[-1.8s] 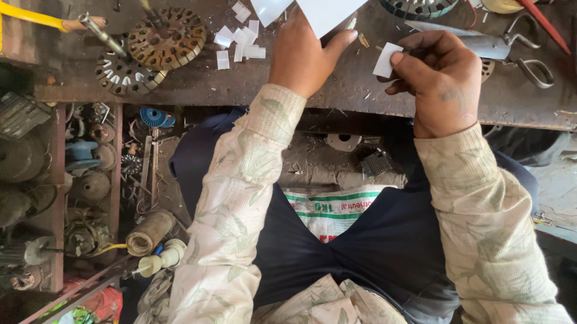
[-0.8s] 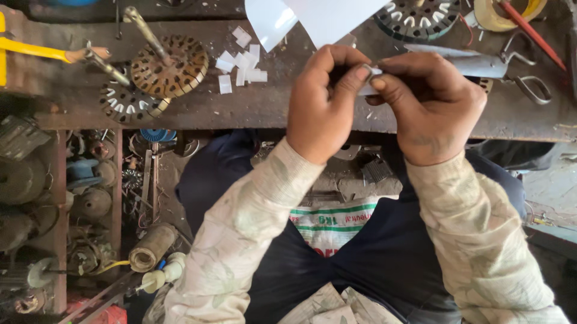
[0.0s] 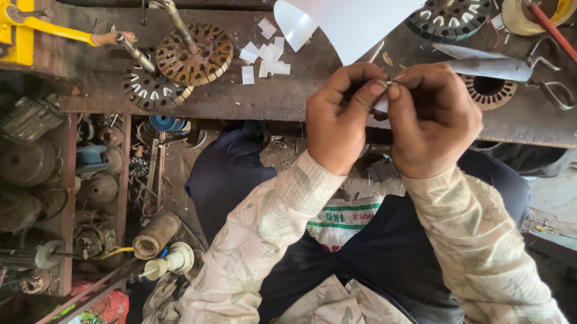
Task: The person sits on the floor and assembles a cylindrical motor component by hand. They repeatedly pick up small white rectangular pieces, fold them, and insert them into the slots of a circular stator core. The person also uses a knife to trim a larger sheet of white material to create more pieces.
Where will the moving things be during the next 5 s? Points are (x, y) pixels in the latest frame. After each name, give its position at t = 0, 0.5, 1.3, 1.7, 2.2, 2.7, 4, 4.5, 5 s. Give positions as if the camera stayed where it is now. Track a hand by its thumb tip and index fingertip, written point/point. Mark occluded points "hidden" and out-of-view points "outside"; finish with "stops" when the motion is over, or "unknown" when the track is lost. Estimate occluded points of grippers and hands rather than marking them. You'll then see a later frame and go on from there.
small white insulation piece: (383, 97) (398, 103) (405, 96) (404, 93) (406, 88) (399, 97) (390, 111) stops
large metal scissors: (518, 69) (518, 69) (518, 69) (518, 69) (518, 69) (518, 69) (523, 61) (497, 168) (487, 163)
left hand: (380, 86)/(382, 82) (391, 101)/(390, 102) (394, 96)/(393, 83) (389, 92)/(393, 79) (392, 89)/(393, 77) (390, 92)/(391, 83) (385, 136)/(393, 116) (379, 134)/(395, 120) (380, 136)/(393, 121)
right hand: (396, 81)/(403, 80) (397, 104)/(408, 104) (415, 96)/(413, 76) (424, 92)/(419, 92) (421, 82)/(426, 82) (412, 91)/(418, 90) (516, 68)/(523, 50) (507, 143)/(518, 133) (435, 138)/(424, 131)

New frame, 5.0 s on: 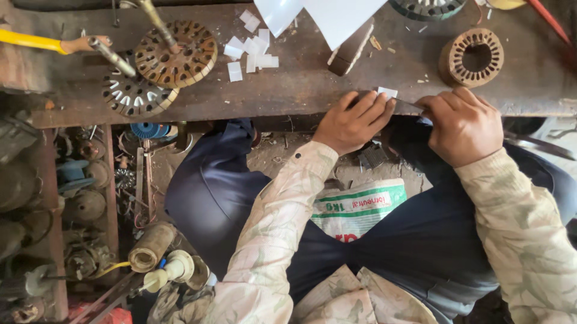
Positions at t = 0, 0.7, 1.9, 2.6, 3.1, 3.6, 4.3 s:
small white insulation piece: (388, 93) (387, 91) (392, 92) (395, 77) stops
large metal scissors: (491, 133) (488, 125) (515, 153) (498, 144) (495, 141) (494, 140) (489, 130)
left hand: (380, 117)/(393, 100) (377, 118)/(390, 101) (388, 88)/(394, 86) (392, 107)/(397, 80) (388, 116)/(393, 91) (390, 113)/(395, 90) (391, 110)/(389, 96)
right hand: (437, 114)/(425, 107) (430, 120)/(421, 106) (447, 117)/(439, 110) (432, 106)/(427, 100) (429, 108)/(426, 102) (429, 109)/(424, 101) (427, 106)/(426, 94)

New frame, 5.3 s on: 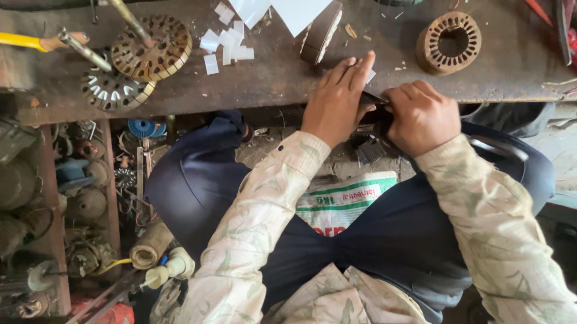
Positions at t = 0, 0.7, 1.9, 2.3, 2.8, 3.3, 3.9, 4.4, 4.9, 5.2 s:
small white insulation piece: (370, 76) (388, 76) (362, 75) (354, 49) (340, 54) (328, 58) (326, 56) hidden hidden hidden
large metal scissors: (462, 137) (489, 33) (513, 35) stops
cylindrical stator with white slot liners: (321, 34) (321, 34) (321, 34) (316, 33) (307, 47) (305, 49) (303, 50) (304, 50) (323, 63) (321, 58)
left hand: (373, 107)/(369, 51) (385, 78)/(383, 74) (353, 74)/(349, 71) (325, 41)/(301, 29) (308, 68)/(285, 42) (307, 72)/(284, 45) (306, 70)/(284, 46) (306, 70)/(283, 45) (342, 95)/(306, 68) (301, 72)/(288, 41)
right hand: (399, 104)/(391, 93) outside (365, 83)/(365, 57) (357, 55)/(359, 44) (326, 59)/(328, 53) (330, 62)/(336, 49) (334, 60)/(336, 54) (334, 61)/(328, 53) (332, 58)/(329, 49) (329, 55)/(326, 52)

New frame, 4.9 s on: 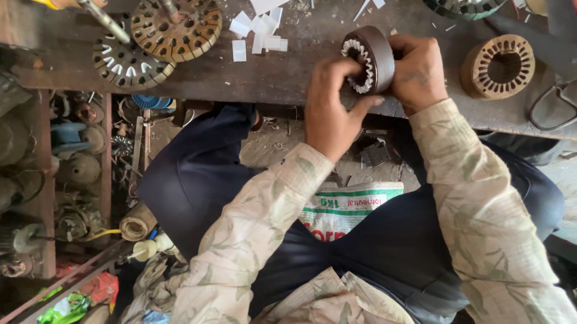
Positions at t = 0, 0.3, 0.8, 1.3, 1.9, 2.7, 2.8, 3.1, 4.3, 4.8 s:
cylindrical stator with white slot liners: (367, 60) (363, 54) (363, 57) (363, 59) (361, 58) (351, 34) (347, 35) (344, 34) (339, 46) (344, 43)
left hand: (383, 98)/(350, 63) (338, 67)/(330, 30) (336, 66)/(333, 34) (334, 59)/(336, 31) (332, 56)/(334, 28) (349, 40)/(332, 40) (341, 36)/(327, 36) (334, 34)/(325, 35) (311, 40)/(315, 14) (348, 79)/(338, 52)
right hand: (374, 56)/(371, 47) (372, 53)/(368, 48) (372, 56)/(368, 45) (369, 57)/(366, 49) (372, 53)/(367, 41) (360, 50)/(361, 59) (364, 53)/(366, 61) (362, 57)/(368, 47) (368, 63)/(376, 60) (433, 46)/(441, 41)

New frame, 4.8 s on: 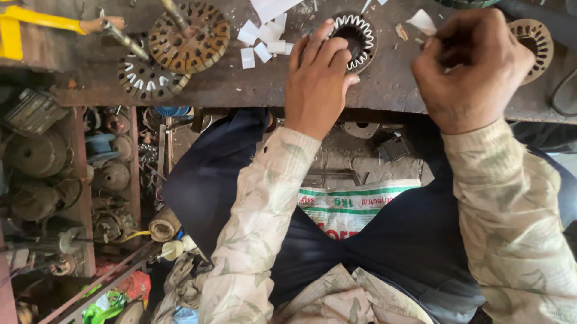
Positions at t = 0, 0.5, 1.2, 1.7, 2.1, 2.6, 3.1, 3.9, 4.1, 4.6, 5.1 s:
small white insulation piece: (421, 22) (382, 58) (404, 93) (413, 100) (404, 98) (416, 75) (401, 98) (383, 93) (398, 87) (396, 103) (400, 109)
cylindrical stator with white slot liners: (352, 43) (305, 20) stops
left hand: (358, 78)/(347, 52) (378, 88)/(380, 64) (401, 81)/(404, 75) (421, 84)/(409, 82) (408, 77)/(411, 84) (413, 82)/(411, 69) (399, 83)/(405, 79) (383, 75)/(378, 79) (388, 89)/(390, 72) (391, 87)/(391, 93) (392, 93)/(397, 100)
right hand: (441, 43)/(448, 38) (394, 76)/(407, 73) (418, 79)/(427, 80) (423, 80)/(423, 88) (417, 92)/(427, 78) (416, 81)/(428, 71) (412, 91)/(427, 94) (399, 88)/(403, 80) (413, 82)/(418, 77) (406, 95)/(421, 90) (412, 99)/(415, 100)

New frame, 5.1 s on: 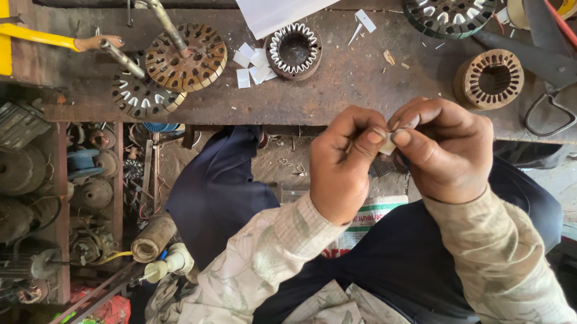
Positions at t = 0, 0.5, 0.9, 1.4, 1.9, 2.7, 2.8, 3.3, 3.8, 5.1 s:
small white insulation piece: (388, 144) (403, 127) (382, 134) (404, 139) (402, 156) (387, 140) (387, 138) (404, 125) (405, 103) (393, 110)
left hand: (380, 129)/(384, 135) (387, 133)/(389, 127) (370, 120)/(371, 124) (393, 142)/(392, 128) (397, 152)/(390, 150) (377, 127)/(382, 126) (376, 128)/(383, 125) (398, 118)/(396, 121) (383, 105)/(383, 100) (387, 102)/(383, 97)
right hand: (399, 136)/(402, 135) (408, 131)/(424, 123) (387, 138)/(401, 126) (416, 128)/(429, 124) (410, 149)/(423, 151) (394, 131)/(405, 127) (395, 133)/(404, 125) (403, 129)/(417, 132) (407, 112)/(422, 102) (399, 111)/(404, 101)

